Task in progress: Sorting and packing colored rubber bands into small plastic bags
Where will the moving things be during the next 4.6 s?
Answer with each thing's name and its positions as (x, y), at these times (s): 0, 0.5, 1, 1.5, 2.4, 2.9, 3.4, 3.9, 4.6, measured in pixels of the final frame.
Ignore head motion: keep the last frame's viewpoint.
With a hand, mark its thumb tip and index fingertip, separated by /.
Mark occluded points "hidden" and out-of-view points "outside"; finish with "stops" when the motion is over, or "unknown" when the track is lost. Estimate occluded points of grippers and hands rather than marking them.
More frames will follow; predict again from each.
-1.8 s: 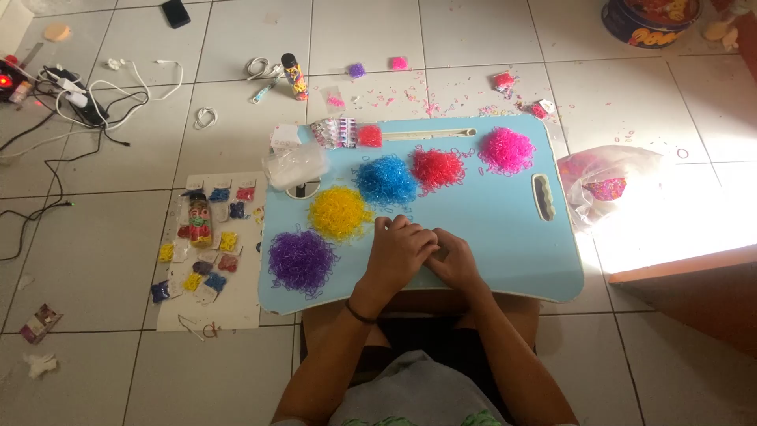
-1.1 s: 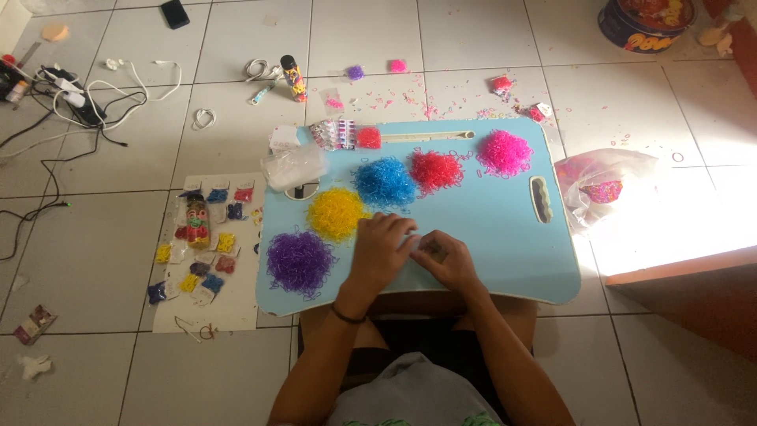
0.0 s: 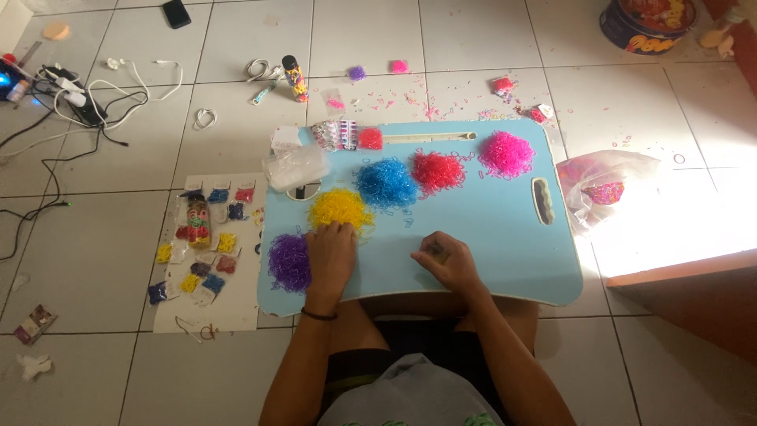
left hand: (353, 238)/(352, 237) (353, 233)/(352, 235) (354, 231)/(354, 231) (358, 226)/(352, 232) (420, 249)/(418, 241) (433, 257)/(434, 251) (429, 247)/(431, 241) (436, 254)/(437, 248) (432, 247)/(433, 241)

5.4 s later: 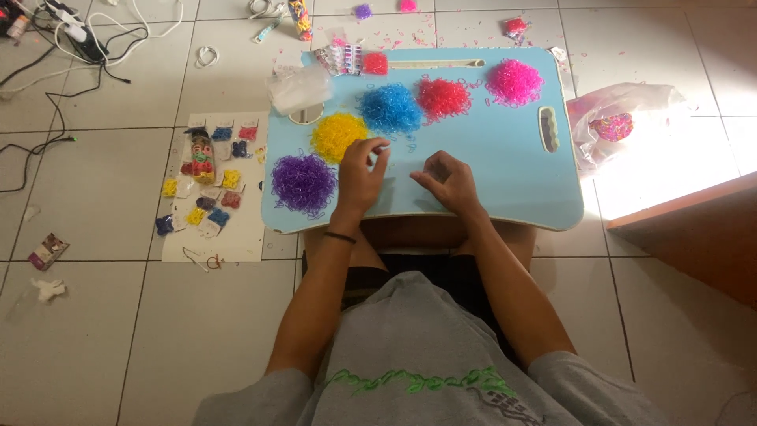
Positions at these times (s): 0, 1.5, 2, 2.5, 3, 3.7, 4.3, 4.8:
left hand: (387, 150)/(389, 144) (395, 171)/(387, 174) (380, 163)/(378, 168) (383, 167)/(381, 167) (384, 168)/(382, 168) (384, 169)/(382, 170) (410, 158)/(409, 154) (434, 167)/(439, 151)

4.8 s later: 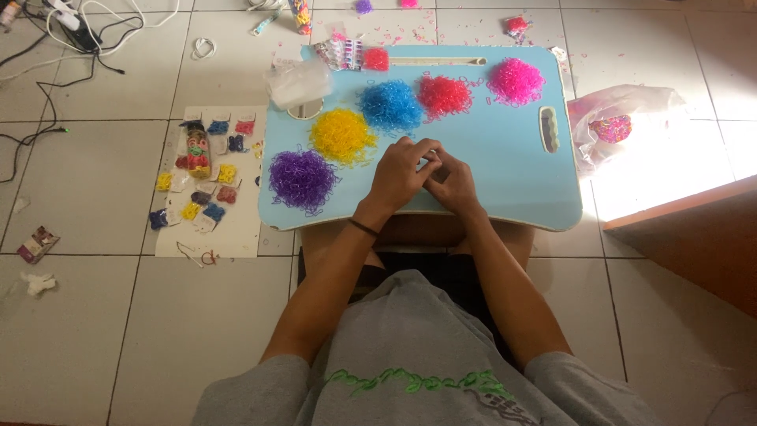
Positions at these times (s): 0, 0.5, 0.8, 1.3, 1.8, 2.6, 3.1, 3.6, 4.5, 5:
small clear plastic bag: (438, 170) (436, 166) (432, 167) (434, 165) (423, 175) (430, 179) (425, 169) (418, 168) (433, 166) (436, 167)
left hand: (437, 164)/(442, 147) (425, 155)/(419, 146) (422, 157)/(419, 162) (421, 163)/(411, 138) (444, 194)/(438, 146) (420, 169)/(411, 137) (418, 165)/(410, 169) (424, 166)/(421, 166) (368, 152)/(365, 150) (364, 150)/(360, 153)
right hand: (413, 172)/(428, 171) (417, 172)/(430, 172) (415, 174)/(427, 169) (418, 173)/(429, 165) (419, 202)/(419, 177) (410, 195)/(422, 176) (407, 190)/(419, 173) (402, 191)/(399, 171) (418, 173)/(421, 162) (420, 172)/(422, 161)

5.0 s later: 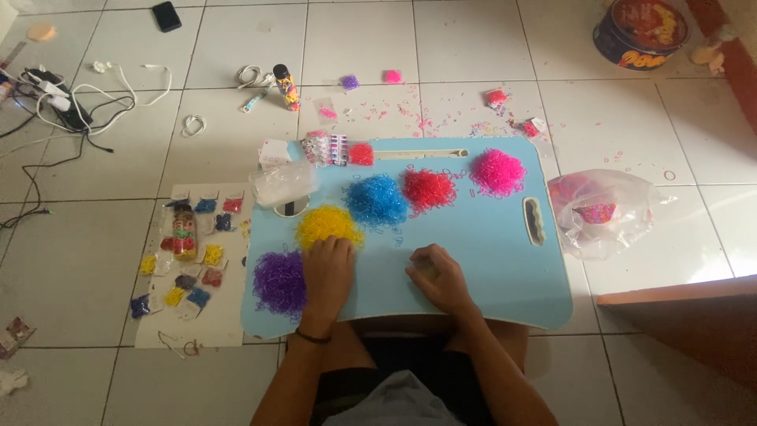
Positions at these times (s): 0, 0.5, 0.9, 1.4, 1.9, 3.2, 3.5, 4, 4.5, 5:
left hand: (353, 247)/(349, 248) (352, 248)/(346, 249) (347, 241)/(346, 241) (347, 242)/(348, 239) (348, 244)/(349, 238) (348, 241)/(349, 239) (349, 240)/(348, 237) (354, 242)/(353, 239) (410, 261)/(409, 259) (422, 267)/(421, 264)

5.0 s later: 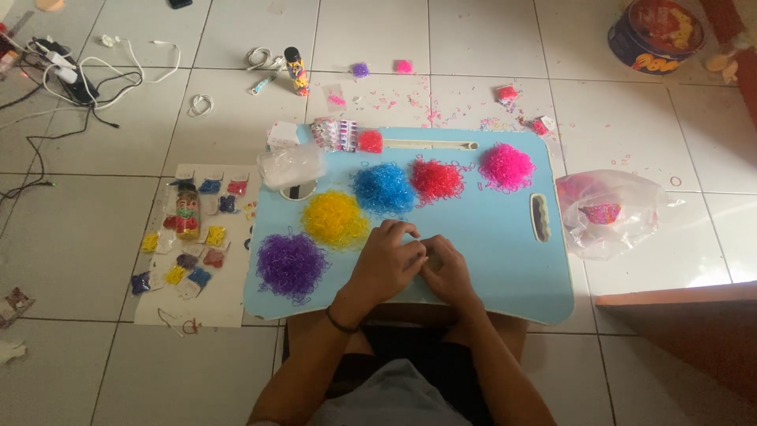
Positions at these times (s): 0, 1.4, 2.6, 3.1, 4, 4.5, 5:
left hand: (427, 258)/(425, 255) (427, 256)/(427, 252) (429, 255)/(426, 251) (431, 249)/(428, 243) (352, 226)/(350, 224) (408, 243)/(405, 243) (431, 260)/(426, 259)

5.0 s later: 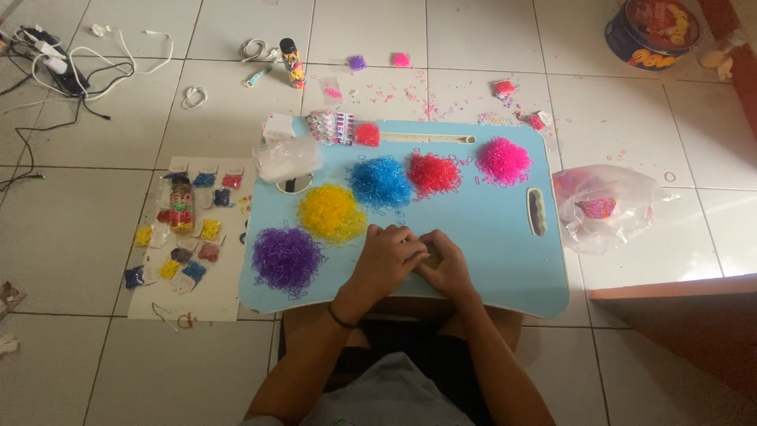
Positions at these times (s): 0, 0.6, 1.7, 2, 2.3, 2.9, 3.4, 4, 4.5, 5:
left hand: (428, 254)/(423, 253) (431, 257)/(428, 254) (425, 274)/(425, 268) (422, 275)/(418, 272) (389, 245)/(386, 229) (367, 237)/(358, 226) (362, 236)/(360, 232) stops

